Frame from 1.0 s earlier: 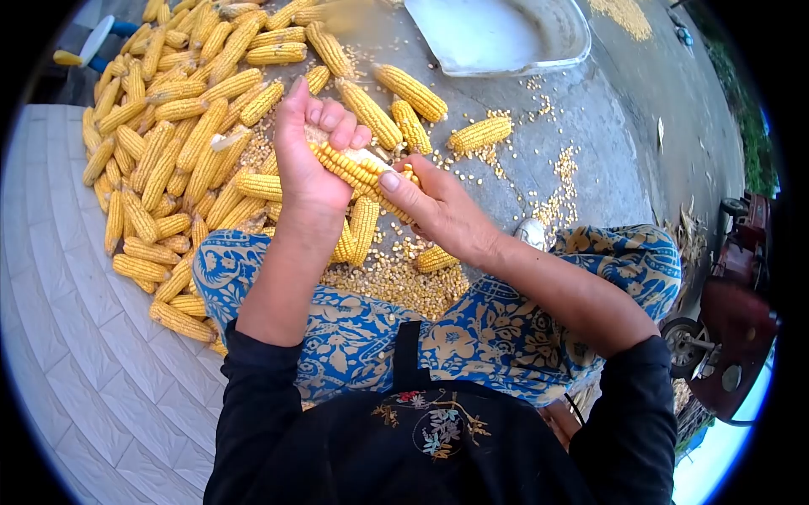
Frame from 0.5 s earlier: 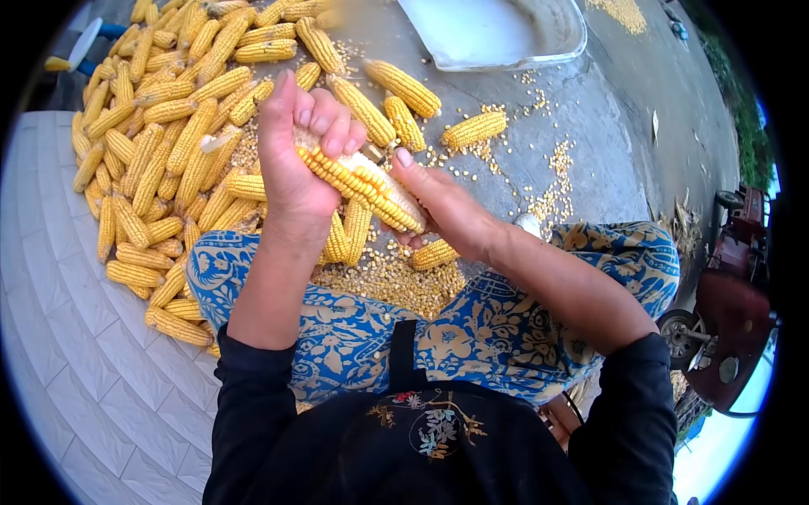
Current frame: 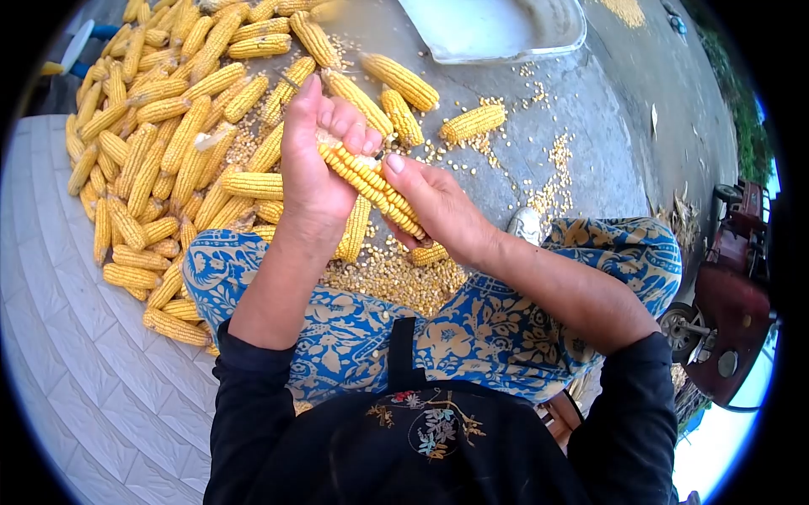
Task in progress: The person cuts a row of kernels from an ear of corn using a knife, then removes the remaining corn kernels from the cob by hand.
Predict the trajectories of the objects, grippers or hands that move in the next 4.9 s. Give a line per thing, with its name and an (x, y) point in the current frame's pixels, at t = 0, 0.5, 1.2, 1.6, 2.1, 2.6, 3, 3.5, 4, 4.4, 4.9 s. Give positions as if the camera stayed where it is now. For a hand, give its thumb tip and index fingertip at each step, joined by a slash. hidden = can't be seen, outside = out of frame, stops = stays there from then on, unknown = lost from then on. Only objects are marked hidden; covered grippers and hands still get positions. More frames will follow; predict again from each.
partly shelled ear of corn: (369, 182) (374, 181) (377, 185) (376, 177) (348, 165) (365, 179) (373, 186) (392, 195) (397, 189) (400, 169) (369, 162)
left hand: (303, 78)/(316, 126) (315, 75)/(329, 122) (290, 78)/(311, 123) (305, 77)/(324, 125) (256, 69)/(284, 115) (281, 67)/(299, 113) (315, 73)/(331, 124) (339, 79)/(355, 133) (346, 84)/(366, 131) (372, 97)/(397, 106) (300, 74)/(334, 104)
right hand: (388, 161)/(375, 195) (390, 157)/(377, 188) (401, 157)/(381, 198) (380, 177)/(378, 184) (391, 174)/(375, 199) (409, 167)/(387, 201) (382, 159)/(361, 171) (396, 147)/(371, 178) (393, 148)/(377, 164) (384, 157)/(384, 145) (382, 157)/(383, 162)

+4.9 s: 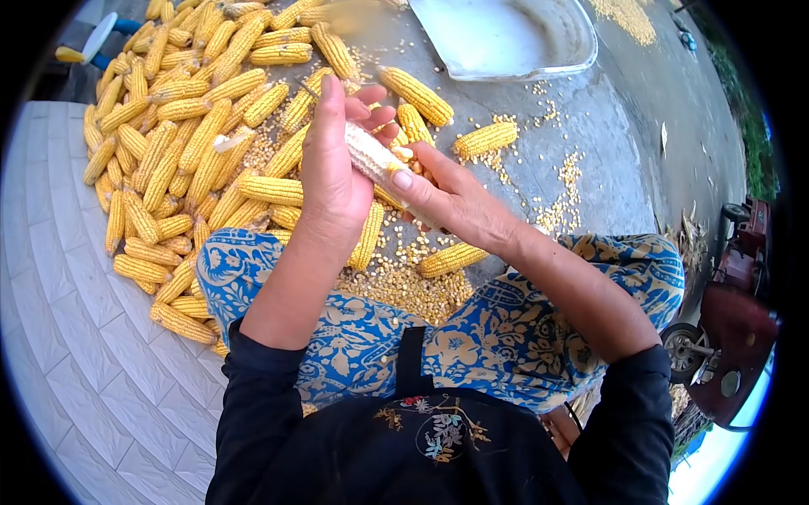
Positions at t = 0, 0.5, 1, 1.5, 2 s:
partly shelled ear of corn: (388, 169) (393, 184) (409, 202) (371, 174) (393, 199)
left hand: (328, 83)/(357, 113) (335, 86)/(360, 130) (344, 82)/(361, 129) (278, 76)/(310, 120) (282, 70)/(317, 131)
right hand: (401, 165)/(400, 171) (392, 176)/(400, 168) (410, 159)/(388, 186) (397, 177)/(403, 189) (402, 175)/(381, 200)

